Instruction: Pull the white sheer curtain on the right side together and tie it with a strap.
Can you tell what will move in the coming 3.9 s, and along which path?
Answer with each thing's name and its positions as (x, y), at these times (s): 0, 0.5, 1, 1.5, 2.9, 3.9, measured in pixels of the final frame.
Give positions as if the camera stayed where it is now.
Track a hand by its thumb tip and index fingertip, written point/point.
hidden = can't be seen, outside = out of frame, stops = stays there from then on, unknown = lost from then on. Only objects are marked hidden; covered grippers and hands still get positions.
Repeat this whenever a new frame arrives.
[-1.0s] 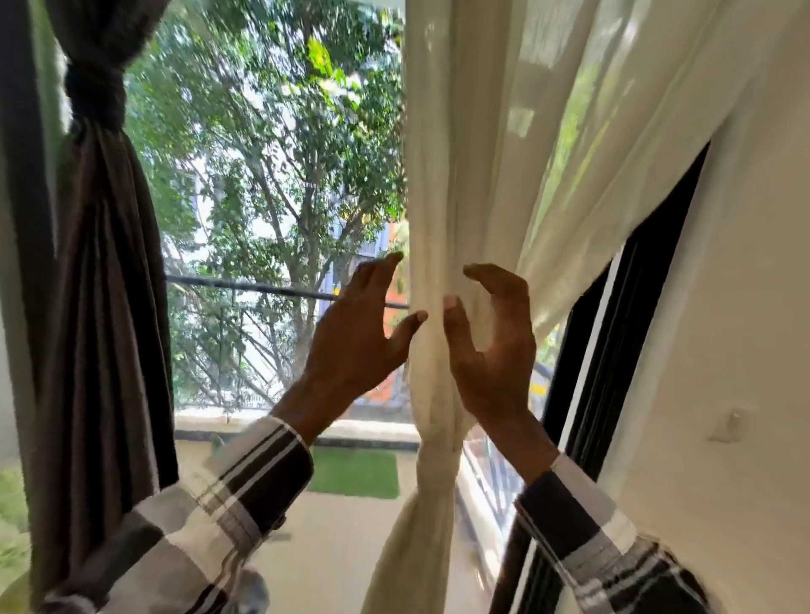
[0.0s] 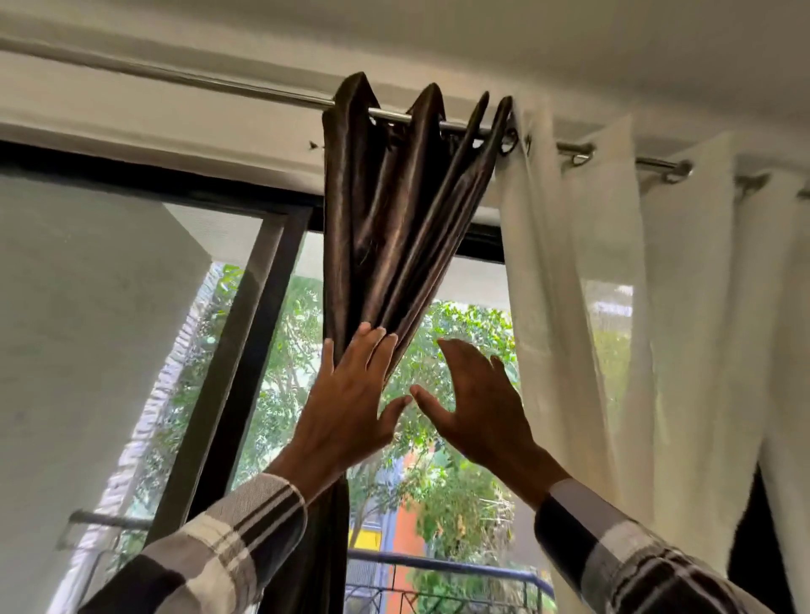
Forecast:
dark brown curtain: (380, 304) (380, 304) (370, 294) (488, 301) (659, 323) outside
white sheer curtain: (645, 367) (645, 367) (645, 367) (645, 367) (749, 398) outside
left hand: (410, 395)/(391, 337) (361, 362)/(339, 300) (355, 371)/(298, 322) (461, 394)/(458, 354) (699, 352)/(688, 348) outside
right hand: (416, 382)/(441, 341) (368, 363)/(397, 321) (316, 349)/(312, 325) (448, 355)/(469, 350) (681, 365)/(667, 343) outside

